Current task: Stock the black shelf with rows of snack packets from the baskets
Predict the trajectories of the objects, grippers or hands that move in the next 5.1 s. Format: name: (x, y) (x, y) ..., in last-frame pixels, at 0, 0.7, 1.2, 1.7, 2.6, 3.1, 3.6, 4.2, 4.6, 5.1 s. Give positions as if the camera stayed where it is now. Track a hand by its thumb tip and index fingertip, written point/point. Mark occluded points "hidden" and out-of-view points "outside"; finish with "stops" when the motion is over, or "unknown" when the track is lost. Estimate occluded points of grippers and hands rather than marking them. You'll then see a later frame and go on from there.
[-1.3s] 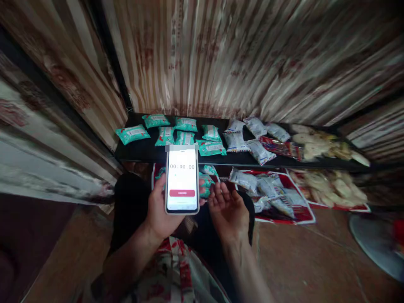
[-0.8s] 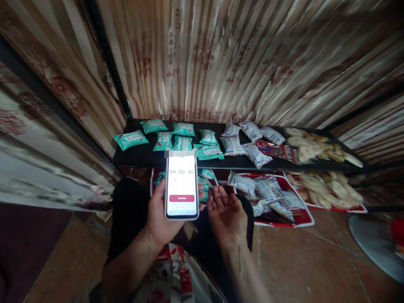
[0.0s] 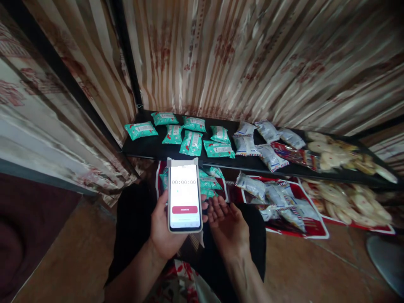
smartphone with timer screen: (184, 196) (186, 182) (183, 169) (191, 173) (195, 174) (198, 146) (217, 117) (225, 80) hidden hidden
left hand: (170, 189)/(193, 184) (171, 174)/(195, 172) (169, 160)/(193, 161) (176, 163)/(203, 163) (177, 164)/(207, 162) (176, 135)/(211, 129) (186, 102)/(238, 96) (183, 64)/(254, 55) unknown
right hand: (228, 204)/(222, 199) (230, 197)/(225, 191) (227, 192)/(223, 187) (232, 195)/(228, 190) (239, 196)/(233, 193) (217, 211)/(240, 163) (231, 196)/(261, 136) (253, 180)/(263, 109) unknown

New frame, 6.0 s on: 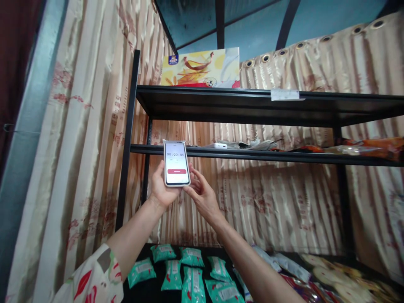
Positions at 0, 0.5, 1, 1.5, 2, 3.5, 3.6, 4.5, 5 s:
smartphone with timer screen: (176, 163) (169, 152) (165, 148) (164, 147) (161, 144) hidden hidden hidden hidden
left hand: (165, 161)/(183, 158) (160, 150)/(176, 147) (157, 146)/(171, 142) (158, 143)/(169, 140) (151, 140)/(165, 141) unknown
right hand: (185, 187)/(190, 169) (176, 170)/(182, 158) (170, 158)/(177, 149) (168, 151)/(177, 143) (166, 143)/(175, 140) (183, 183)/(183, 178) (187, 210)/(187, 204) outside (192, 298)/(189, 281)

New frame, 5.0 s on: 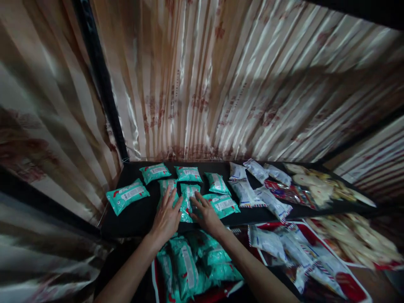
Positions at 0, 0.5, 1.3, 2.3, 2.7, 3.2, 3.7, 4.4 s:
teal snack packet: (188, 202) (201, 213) (200, 213) (132, 150) (131, 151) (125, 150) stops
teal snack packet: (155, 173) (155, 173) (155, 173) (155, 173) (155, 173) (147, 173) (142, 170) (135, 164)
teal snack packet: (128, 195) (128, 195) (128, 195) (128, 195) (128, 195) (135, 198) (167, 201) (164, 201)
left hand: (177, 210)/(184, 198) (191, 236)/(205, 220) (187, 202)/(188, 200) (144, 162)/(143, 158) (137, 168)/(136, 165) (139, 180)/(136, 179) (161, 181)/(158, 183) (132, 172)/(127, 166)
right hand: (193, 211)/(190, 198) (212, 213)/(209, 212) (214, 217)/(210, 206) (144, 155)/(141, 155) (141, 157)/(141, 153) (155, 179)/(150, 164) unknown

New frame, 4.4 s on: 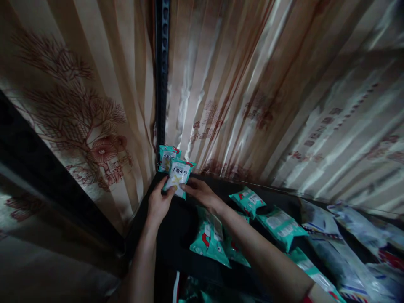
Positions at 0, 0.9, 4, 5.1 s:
teal snack packet: (179, 178) (168, 166) (171, 164) (171, 164)
teal snack packet: (236, 246) (236, 246) (250, 269) (167, 209)
right hand: (181, 185)/(180, 183) (179, 181)/(181, 174) outside/(236, 276) (172, 213)/(170, 204)

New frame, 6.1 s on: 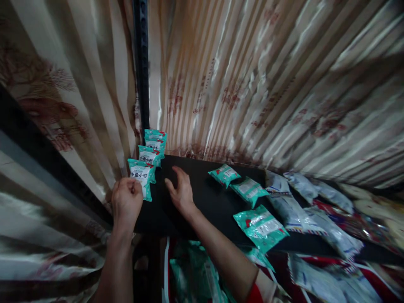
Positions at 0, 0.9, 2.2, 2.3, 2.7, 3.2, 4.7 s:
teal snack packet: (224, 175) (200, 175) (175, 147) (175, 146) (176, 148) (177, 144) (177, 144)
teal snack packet: (249, 190) (249, 190) (249, 190) (249, 190) (249, 190) (234, 192) (189, 166)
left hand: (136, 182)/(136, 182) (197, 179)/(195, 166) (176, 162)/(175, 155) (176, 163)/(175, 156) (178, 165)/(178, 160) (191, 179)/(192, 172) (180, 166)/(182, 156)
right hand: (168, 179)/(171, 168) (207, 169)/(202, 162) (174, 153)/(176, 156) (174, 153)/(175, 155) (196, 166)/(199, 155) (237, 199)/(233, 184) (195, 181)/(194, 183)

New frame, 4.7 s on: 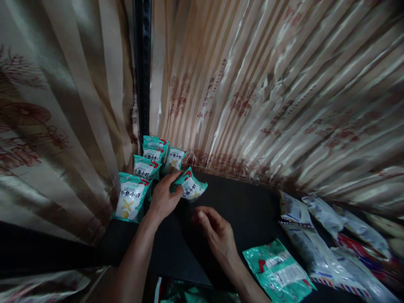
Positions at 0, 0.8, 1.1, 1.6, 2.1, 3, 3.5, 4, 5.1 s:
teal snack packet: (131, 198) (131, 198) (131, 198) (131, 198) (131, 198) (131, 198) (131, 198) (133, 191) (123, 203)
teal snack packet: (190, 185) (179, 170) (173, 167) (174, 166) (170, 172) stops
teal snack packet: (278, 270) (278, 270) (278, 270) (278, 270) (270, 274) outside (190, 267) (175, 223) hidden
left hand: (179, 186)/(183, 173) (174, 189)/(178, 179) (169, 186)/(171, 176) (169, 187)/(169, 176) (193, 208)/(195, 198) outside/(203, 288) (170, 282)/(166, 247) (138, 207)/(111, 190) (127, 208)/(102, 195)
right hand: (197, 210)/(195, 209) (178, 178)/(183, 176) (172, 176)/(176, 174) (173, 177)/(178, 174) (269, 271)/(270, 251) outside outside/(181, 283) (175, 239)/(175, 231) unknown

